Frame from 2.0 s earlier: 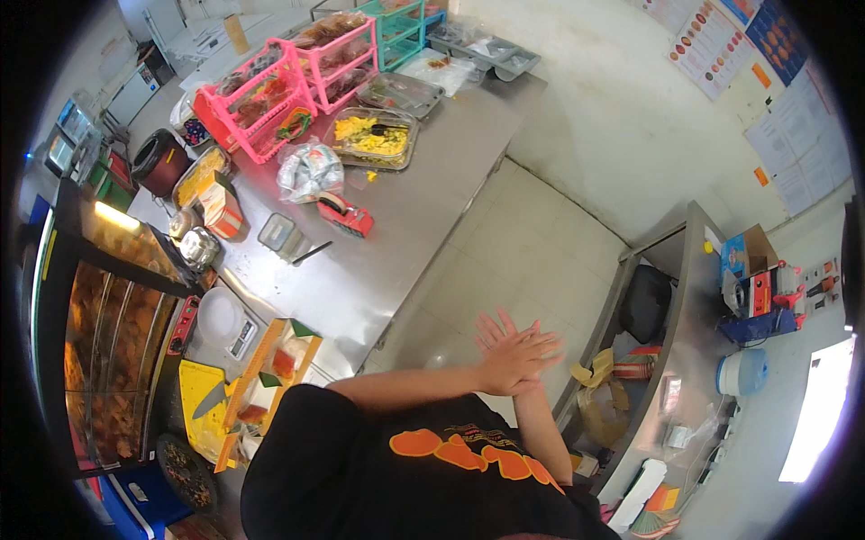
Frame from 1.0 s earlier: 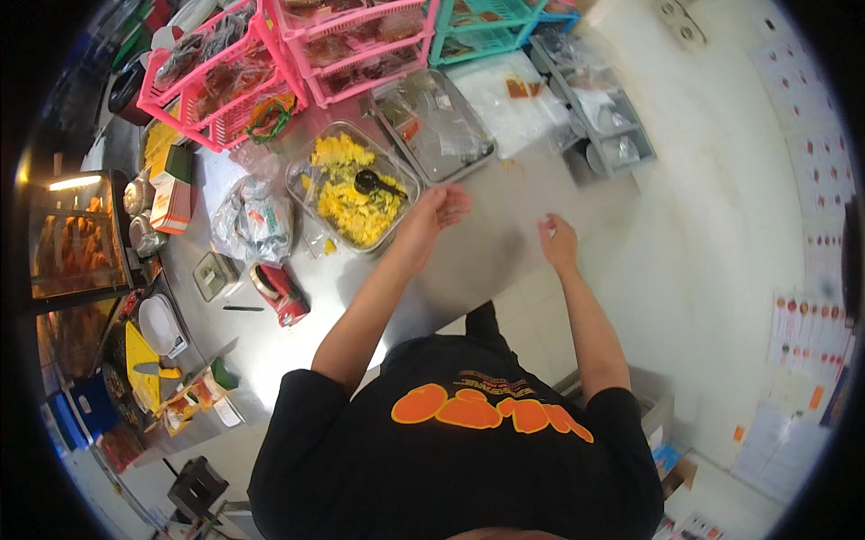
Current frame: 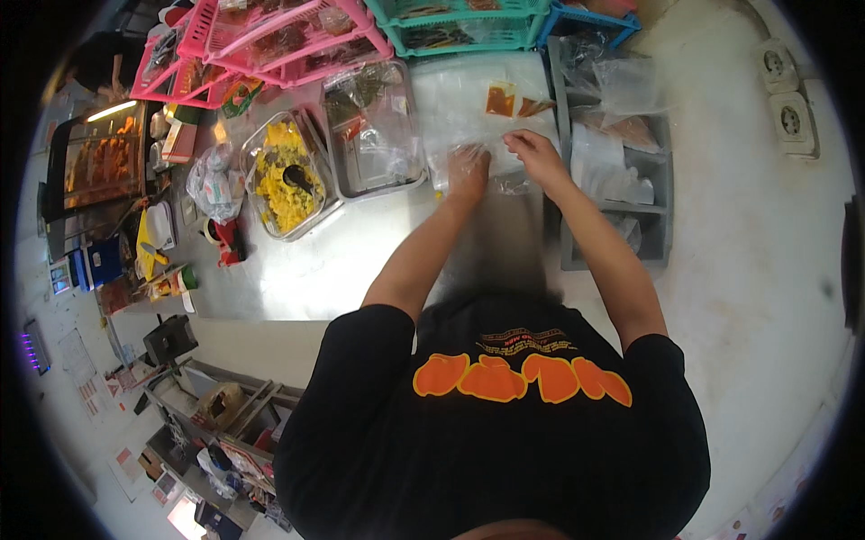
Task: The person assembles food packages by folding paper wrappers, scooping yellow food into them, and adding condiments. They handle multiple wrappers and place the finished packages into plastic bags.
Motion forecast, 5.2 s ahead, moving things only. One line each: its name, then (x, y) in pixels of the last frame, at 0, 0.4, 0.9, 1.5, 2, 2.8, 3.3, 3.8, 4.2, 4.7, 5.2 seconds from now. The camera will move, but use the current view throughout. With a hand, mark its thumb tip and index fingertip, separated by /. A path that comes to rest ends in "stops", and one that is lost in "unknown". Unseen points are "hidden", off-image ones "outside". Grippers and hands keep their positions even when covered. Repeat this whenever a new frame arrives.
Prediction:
clear plastic carrier bag: (487, 151) (479, 146) (483, 139) (475, 155) (477, 157) (517, 268) (369, 443) (301, 425) (342, 384) (353, 392) (365, 409)
left hand: (485, 162)/(484, 149) (479, 124)/(479, 123) (497, 187)/(488, 161) (486, 186)/(490, 196) (493, 194)/(487, 199) (485, 233)/(497, 214) (304, 472)/(282, 434) (300, 455)/(297, 447) (373, 432)/(376, 424) (365, 430)/(362, 429) (350, 415)/(355, 411)
right hand: (507, 142)/(504, 144) (508, 152)/(512, 152) (514, 127)/(517, 128) (498, 159)/(495, 129) (506, 162)/(510, 143) (525, 250)/(519, 253) (388, 424)/(374, 368) (255, 381)/(260, 357) (305, 328)/(313, 322) (318, 343)/(308, 328) (352, 414)/(347, 406)

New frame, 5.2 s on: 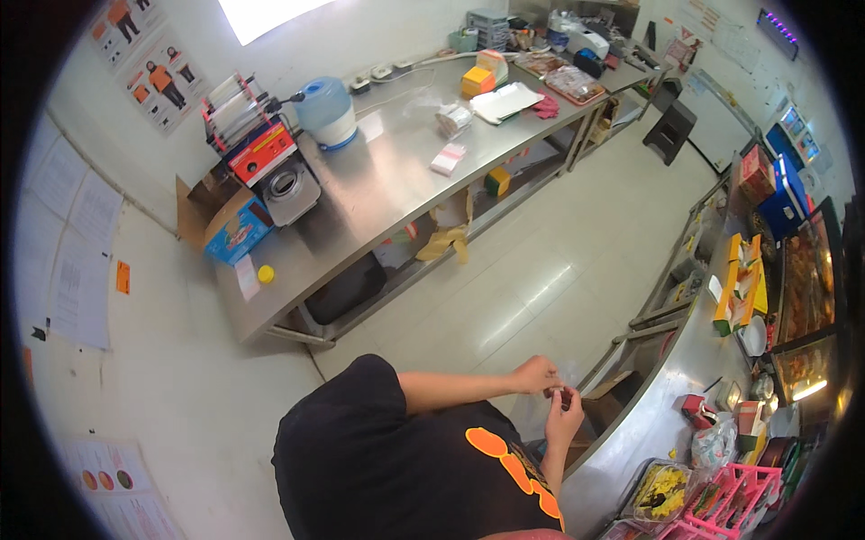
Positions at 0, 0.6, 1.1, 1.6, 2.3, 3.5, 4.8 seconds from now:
clear plastic carrier bag: (547, 402) (550, 378) (561, 374) (540, 338) (616, 368) (610, 417) (537, 375)
left hand: (559, 380)/(554, 384) (550, 386)/(540, 378) (543, 321)/(529, 320) (577, 371)/(566, 365) (535, 333)/(515, 335) (578, 386)/(552, 382) (453, 355)/(446, 355)
right hand: (558, 390)/(565, 387) (549, 383)/(551, 380) (595, 414)/(596, 423) (564, 386)/(567, 371) (693, 394)/(694, 376) (612, 411)/(635, 401) (544, 402)/(562, 392)

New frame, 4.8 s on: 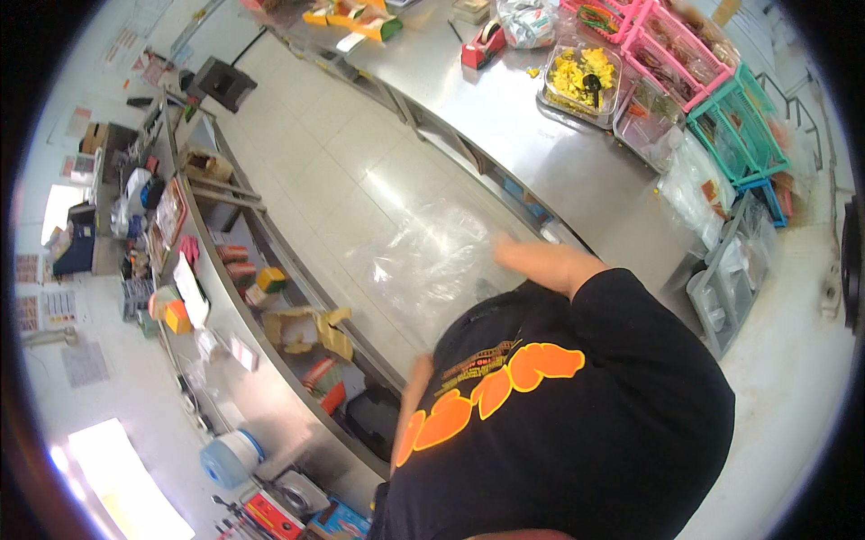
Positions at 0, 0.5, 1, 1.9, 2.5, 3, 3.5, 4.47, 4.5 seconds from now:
clear plastic carrier bag: (430, 263) (442, 292) (481, 241) (493, 263) (565, 223) (666, 245) (686, 230) (647, 217) (647, 218)
left hand: (418, 353)/(419, 357) (402, 315)/(396, 316) (428, 237)/(449, 245) (439, 281)/(449, 269) (437, 139)/(436, 132) (642, 188)/(638, 186) (595, 112)/(594, 110) (589, 155)/(584, 168) (591, 159)/(587, 175)
right hand: (457, 255)/(445, 235) (496, 293)/(486, 293) (499, 277)/(488, 259) (526, 250)/(533, 229) (667, 274)/(646, 236) (691, 278)/(699, 268) (748, 295)/(727, 254) (705, 251)/(704, 247) (703, 250)/(706, 247)

